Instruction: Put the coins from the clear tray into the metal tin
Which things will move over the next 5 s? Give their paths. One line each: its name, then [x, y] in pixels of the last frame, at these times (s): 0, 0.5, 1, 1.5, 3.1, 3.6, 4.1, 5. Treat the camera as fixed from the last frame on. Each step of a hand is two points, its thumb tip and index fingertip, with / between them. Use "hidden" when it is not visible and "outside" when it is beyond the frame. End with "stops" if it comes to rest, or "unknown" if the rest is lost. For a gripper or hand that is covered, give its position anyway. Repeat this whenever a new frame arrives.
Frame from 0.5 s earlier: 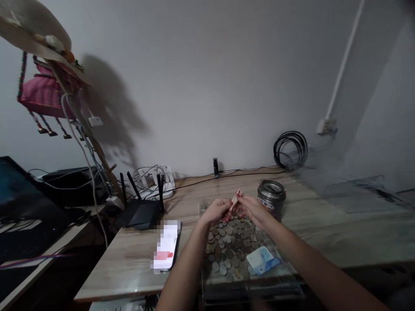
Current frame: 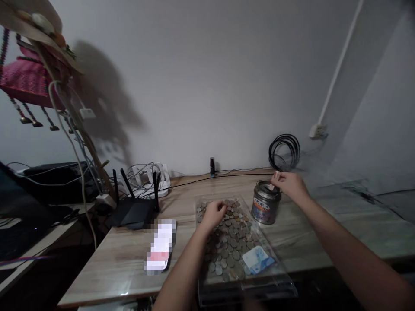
folded red banknote: [274, 181] [263, 175] [265, 176] [265, 179] hidden hidden hidden hidden
blue and white banknote: [258, 260] [258, 260] [258, 260] [258, 260] [239, 220] [234, 214] [236, 216] [238, 205]
right hand: [272, 180]/[274, 181] [264, 178]/[264, 179] [266, 184]/[266, 179] [267, 182]/[266, 181] [236, 226]/[236, 229] [241, 215]/[231, 210] [238, 218]/[230, 217] [235, 209]/[236, 210]

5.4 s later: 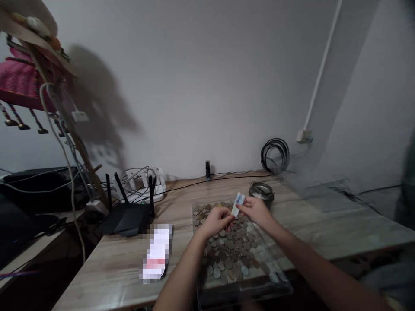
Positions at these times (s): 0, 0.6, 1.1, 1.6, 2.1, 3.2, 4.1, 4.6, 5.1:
blue and white banknote: [238, 204] [259, 178] [260, 182] [261, 188] hidden hidden hidden hidden hidden
left hand: [237, 217]/[231, 223] [232, 217]/[230, 222] [229, 215]/[228, 221] [226, 212]/[226, 219] [214, 204]/[217, 207] [202, 216]/[205, 213] [242, 215]/[244, 209] [243, 212]/[247, 210] [249, 208]/[253, 204]
right hand: [241, 197]/[242, 197] [260, 183]/[260, 185] [263, 183]/[261, 178] [267, 188]/[259, 181] [259, 195]/[254, 187] [211, 244]/[203, 241] [258, 181]/[263, 188] [262, 192]/[257, 190] [249, 206]/[252, 211]

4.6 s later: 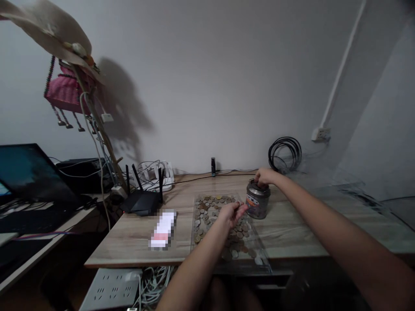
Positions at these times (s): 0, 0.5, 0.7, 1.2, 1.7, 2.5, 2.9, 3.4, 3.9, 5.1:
handful of coins: hidden hidden hidden hidden hidden hidden hidden hidden [236, 224] [248, 204]
left hand: [238, 204]/[242, 202] [242, 201]/[247, 198] [245, 203]/[252, 199] [235, 195]/[247, 198] [227, 232]/[225, 220] [216, 247]/[220, 246] [223, 267]/[226, 263] [222, 268]/[227, 264] [236, 218]/[241, 217] [252, 200]/[252, 197]
right hand: [259, 188]/[255, 186] [242, 199]/[246, 203] [258, 183]/[258, 186] [244, 205]/[243, 207] unknown

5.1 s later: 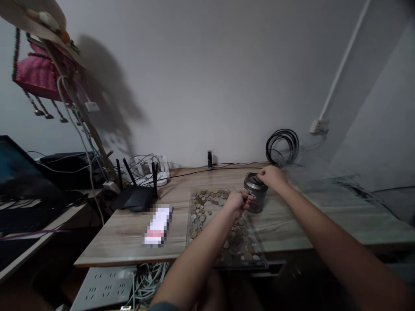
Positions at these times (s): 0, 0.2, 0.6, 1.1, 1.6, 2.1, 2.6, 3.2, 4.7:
left hand: [249, 196]/[250, 192] [250, 192]/[252, 193] [252, 186]/[257, 184] [245, 182]/[247, 182] [237, 191]/[237, 186] [236, 191]/[236, 185] [235, 195]/[235, 186] [235, 196]/[235, 189] [221, 189]/[233, 188]
right hand: [257, 176]/[258, 179] [254, 177]/[256, 179] [251, 181]/[249, 183] [245, 179]/[244, 183] [257, 176]/[257, 177] [254, 176]/[255, 177] [253, 181]/[253, 180] [258, 182]/[258, 181] [250, 175]/[252, 174]

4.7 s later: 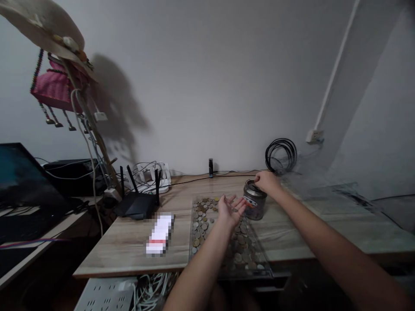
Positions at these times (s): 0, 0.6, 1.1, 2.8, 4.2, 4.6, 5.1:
left hand: [224, 195]/[235, 194] [224, 194]/[236, 191] [215, 212]/[219, 210] [201, 210]/[198, 203] [211, 223]/[215, 217] [215, 226]/[218, 225] [216, 228]/[221, 225]
right hand: [251, 181]/[254, 181] [236, 211]/[236, 211] [254, 183]/[259, 184] [215, 268]/[204, 250] unknown

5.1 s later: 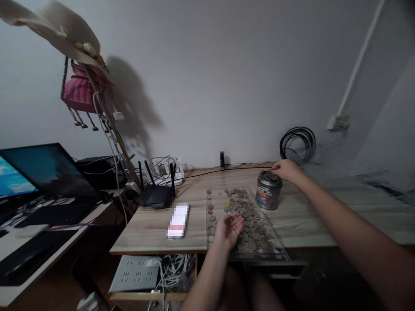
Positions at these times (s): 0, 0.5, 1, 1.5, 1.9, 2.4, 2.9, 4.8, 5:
left hand: [231, 216]/[236, 214] [232, 216]/[236, 214] [234, 217]/[235, 213] [239, 244]/[234, 229] [242, 247]/[239, 230] [240, 243]/[240, 235] [240, 235]/[240, 232] [232, 213]/[240, 215] [233, 213]/[240, 214]
right hand: [272, 171]/[273, 172] [268, 174]/[271, 177] [252, 190]/[253, 191] [252, 243]/[238, 222] [257, 245]/[245, 229] [258, 250]/[246, 241] [263, 254]/[254, 253] [244, 203]/[244, 204] [242, 224]/[241, 226]

